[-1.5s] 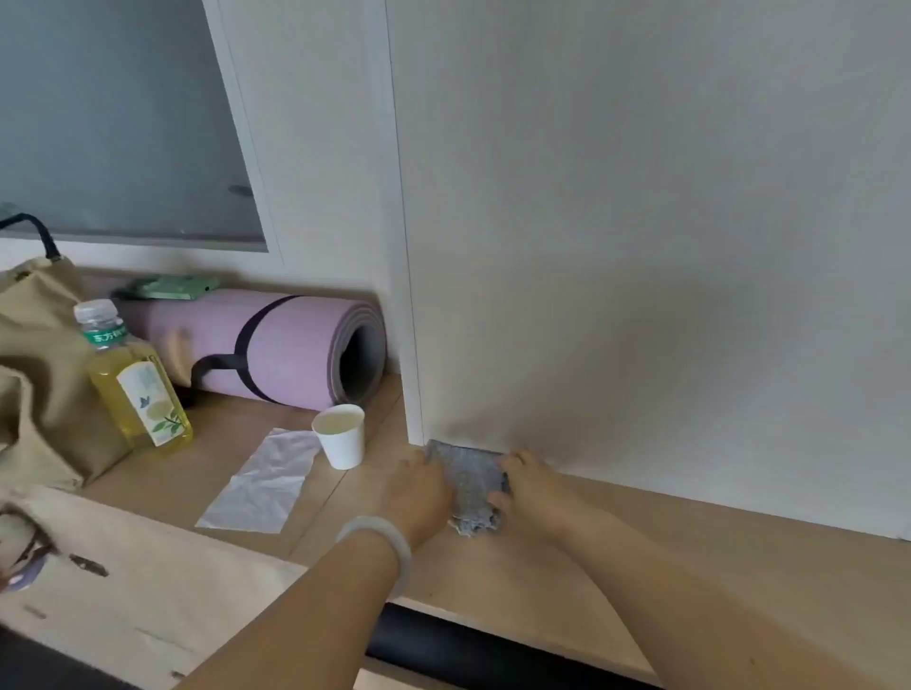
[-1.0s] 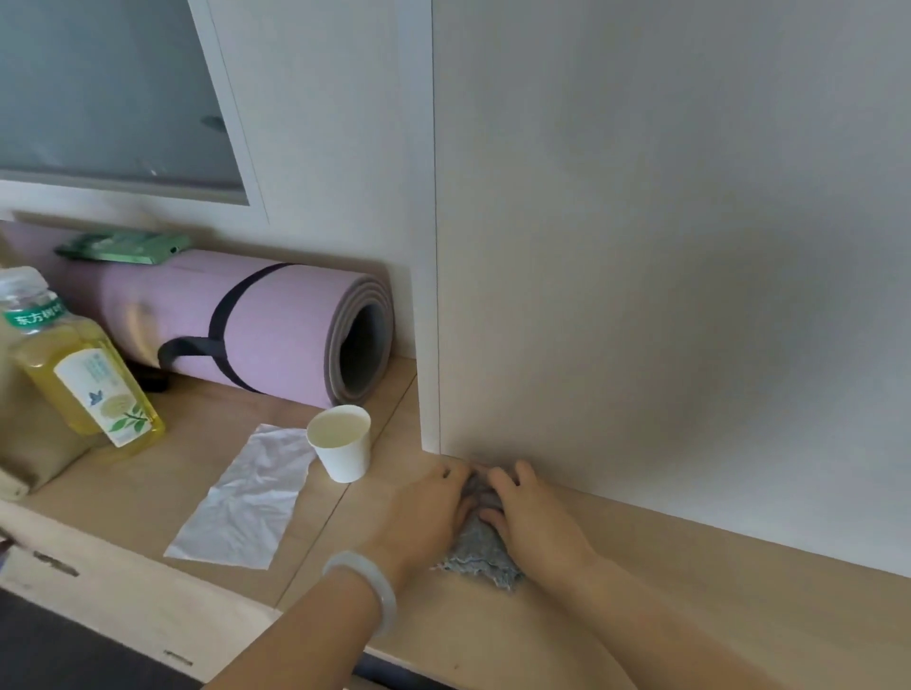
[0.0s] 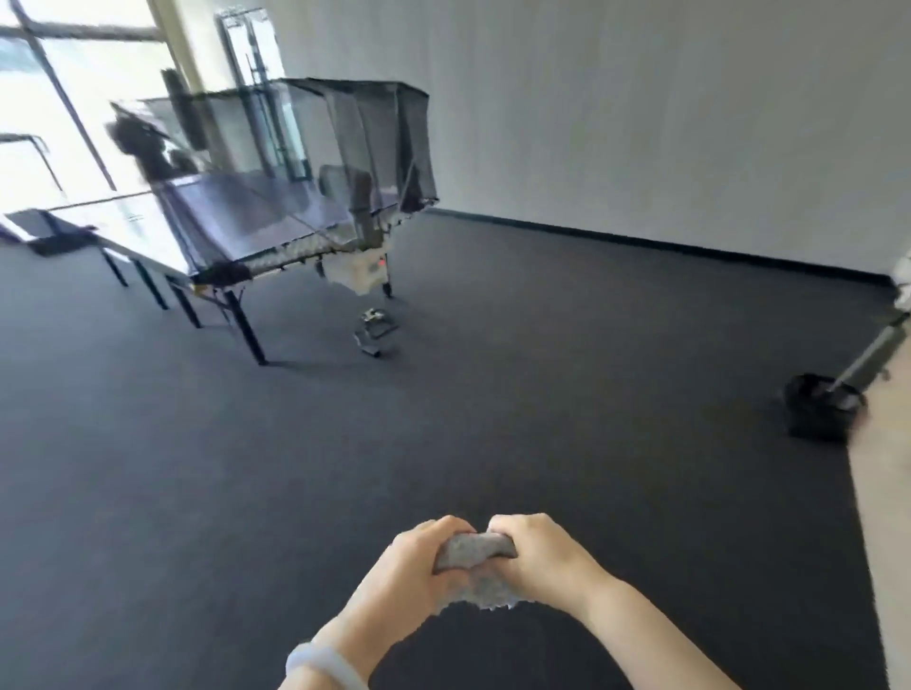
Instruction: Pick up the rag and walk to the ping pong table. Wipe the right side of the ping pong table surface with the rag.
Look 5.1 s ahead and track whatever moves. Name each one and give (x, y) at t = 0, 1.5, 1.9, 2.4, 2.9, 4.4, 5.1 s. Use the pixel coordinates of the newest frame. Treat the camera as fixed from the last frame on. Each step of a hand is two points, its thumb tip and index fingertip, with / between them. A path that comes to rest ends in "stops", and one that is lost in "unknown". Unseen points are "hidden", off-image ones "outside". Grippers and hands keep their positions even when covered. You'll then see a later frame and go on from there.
gray rag: (480, 568) outside (45, 276) (99, 251) (141, 245) (182, 238) (195, 261)
left hand: (476, 584)/(481, 549) outside (27, 279)/(37, 266) (89, 251)/(97, 241) (136, 238)/(144, 232) (182, 244)/(181, 243) (193, 249)/(201, 248)
right hand: (472, 563)/(506, 560) outside (54, 275)/(54, 270) (106, 249)/(107, 245) (148, 248)/(149, 252) (190, 228)/(188, 230) (188, 262)/(203, 258)

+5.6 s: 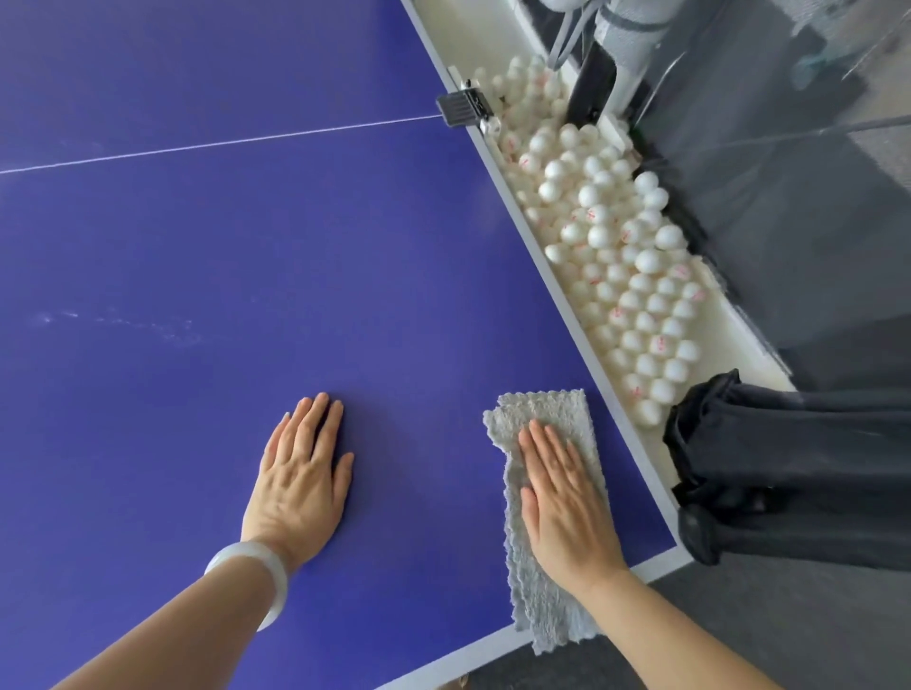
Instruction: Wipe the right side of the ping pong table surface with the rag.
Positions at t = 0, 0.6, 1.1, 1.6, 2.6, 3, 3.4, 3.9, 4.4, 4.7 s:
gray rag: (551, 515) (591, 529) (598, 532) (579, 453) (507, 361) (429, 413) (397, 423) (398, 385) (389, 358) (336, 378)
left hand: (345, 452)/(329, 408) (344, 452)/(326, 414) (348, 454)/(329, 414) (349, 442)/(332, 411) (309, 417)/(305, 388) (310, 419)/(303, 394) (309, 420)/(304, 391) (310, 423)/(311, 394) (239, 386)/(223, 349) (236, 386)/(221, 346)
right hand: (526, 482)/(529, 433) (587, 476)/(639, 458) (600, 484)/(652, 473) (558, 413)/(599, 383) (477, 338)/(490, 297) (397, 398)/(384, 354) (355, 412)/(349, 366) (363, 362)/(386, 322) (354, 335)/(375, 295) (301, 365)/(298, 321)

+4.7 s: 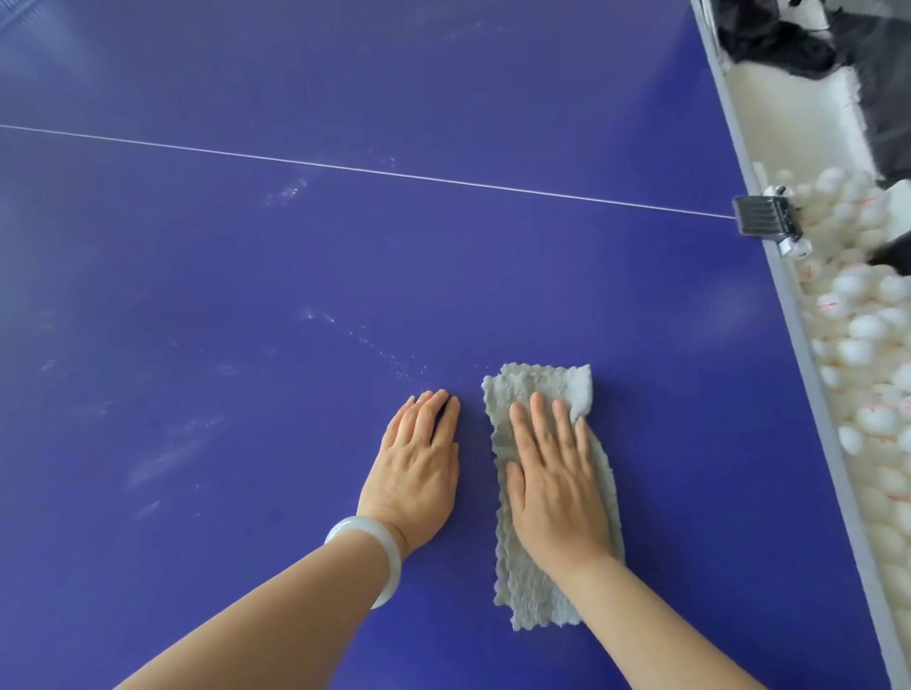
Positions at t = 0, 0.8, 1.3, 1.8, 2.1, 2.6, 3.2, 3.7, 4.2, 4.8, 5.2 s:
gray rag: (551, 494) (548, 441) (668, 447) (717, 447) (723, 443) (729, 393) (739, 294) (712, 259) (667, 266) (638, 403) (633, 416)
left hand: (443, 449)/(444, 402) (444, 448)/(442, 403) (448, 444)/(441, 408) (490, 439)/(484, 408) (590, 388)/(578, 349) (588, 392)/(576, 358) (585, 394)/(574, 359) (586, 393)/(576, 356) (583, 394)/(573, 356) (580, 382)/(569, 355) (561, 378)/(565, 341)
right hand: (519, 461)/(527, 408) (525, 409)/(558, 367) (652, 402)/(699, 374) (692, 408)/(718, 373) (709, 398)/(738, 368) (697, 362)/(700, 325) (710, 268)/(722, 238) (695, 230)/(711, 204) (636, 245)/(650, 214) (596, 374)/(603, 331) (682, 368)/(701, 332)

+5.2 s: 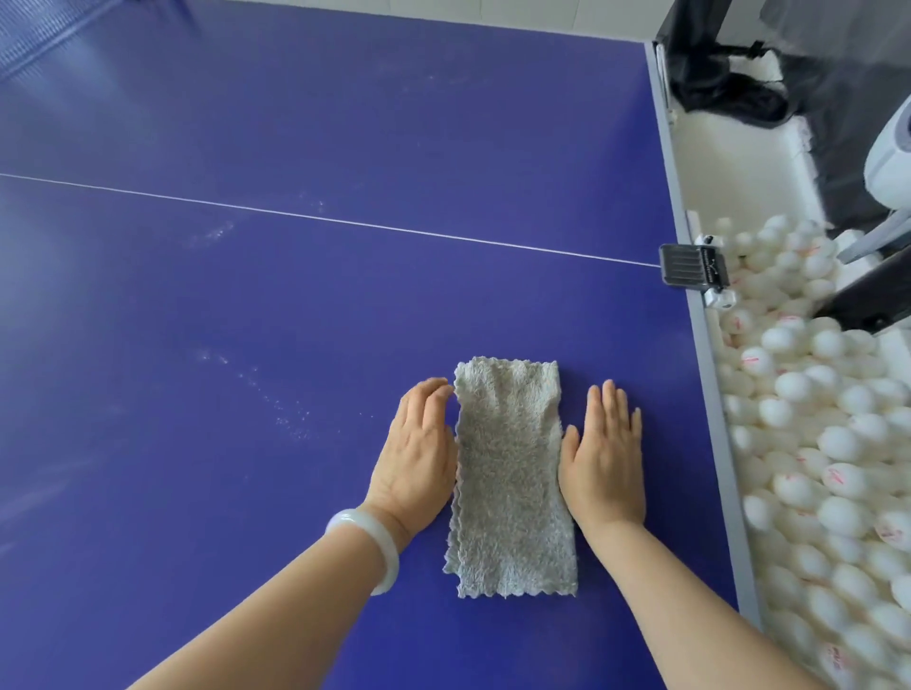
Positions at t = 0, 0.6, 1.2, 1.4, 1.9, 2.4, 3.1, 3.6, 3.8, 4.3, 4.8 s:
gray rag: (511, 477) (412, 558) (374, 498) (237, 447) (226, 426) (239, 388) (273, 372) (317, 379) (347, 338) (375, 291) (329, 402)
left hand: (438, 432)/(448, 393) (440, 536)/(442, 477) (397, 487)/(409, 426) (254, 433)/(252, 377) (250, 414)/(258, 360) (261, 376)/(273, 329) (297, 358)/(302, 313) (343, 366)/(361, 323) (365, 327)/(387, 293) (392, 281)/(413, 254) (354, 400)/(374, 353)
right hand: (578, 425)/(603, 387) (544, 433)/(584, 388) (431, 402)/(449, 359) (428, 405)/(450, 368) (419, 409)/(448, 368) (413, 404)/(445, 369) (427, 414)/(447, 382) (432, 323)/(471, 299) (427, 322)/(471, 300) stops

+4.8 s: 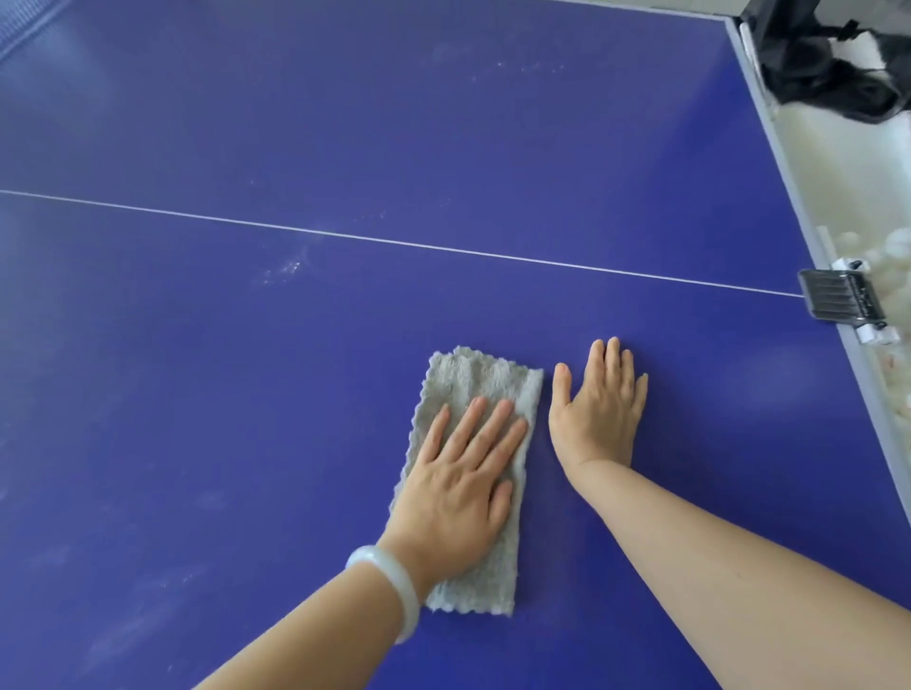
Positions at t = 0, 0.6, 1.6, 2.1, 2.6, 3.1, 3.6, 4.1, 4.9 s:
gray rag: (467, 481) (407, 525) (420, 614) (328, 604) outside outside outside outside outside
left hand: (499, 478)/(513, 419) (439, 510)/(433, 443) (459, 603)/(443, 524) (368, 592)/(360, 513) (425, 686)/(409, 599) outside/(240, 664) outside outside outside
right hand: (562, 367)/(603, 344) (595, 383)/(598, 362) (600, 550)/(639, 501) (602, 548)/(643, 501) (512, 605)/(543, 541) (494, 612)/(541, 542) (494, 611)/(542, 544) (500, 618)/(539, 549) outside

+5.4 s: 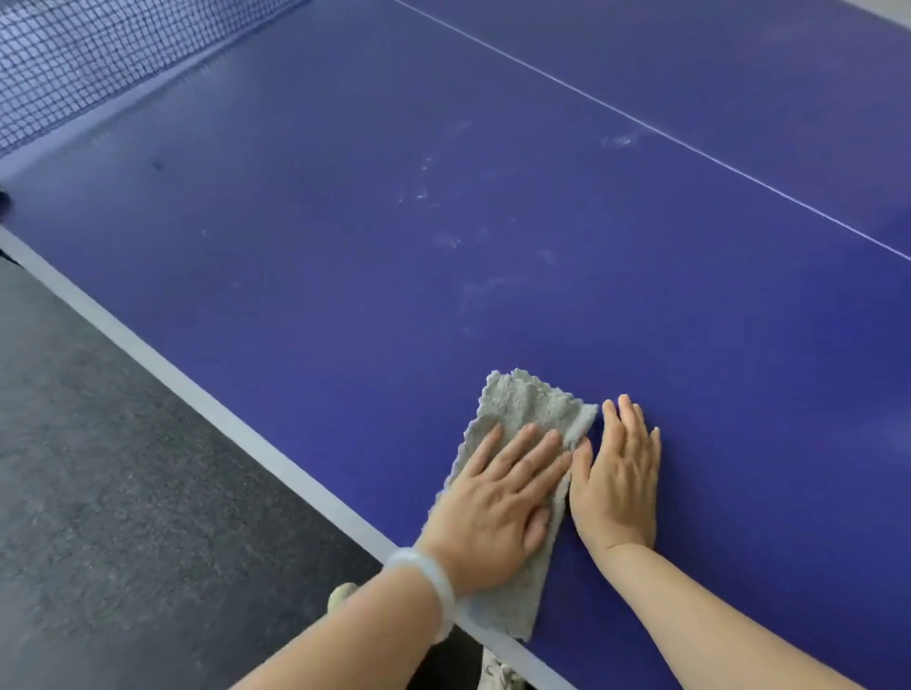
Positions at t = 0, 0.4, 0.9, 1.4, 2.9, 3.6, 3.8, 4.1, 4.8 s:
gray rag: (510, 501) (478, 445) (435, 322) (433, 320) (523, 331) (442, 223) (470, 233) (548, 188) (527, 154)
left hand: (540, 501)/(558, 444) (515, 450)/(534, 398) (465, 326)/(486, 287) (462, 326)/(485, 286) (552, 343)/(579, 307) (468, 228)/(486, 197) (500, 241)/(523, 210) (573, 190)/(597, 166) (553, 150)/(566, 127)
right hand: (586, 442)/(613, 407) (583, 434)/(614, 409) (579, 434)/(611, 411) (617, 309)/(665, 300) (601, 315)/(657, 306) (653, 229)/(689, 223) (647, 225)/(682, 227) (645, 226)/(683, 227) (636, 228)/(680, 227)

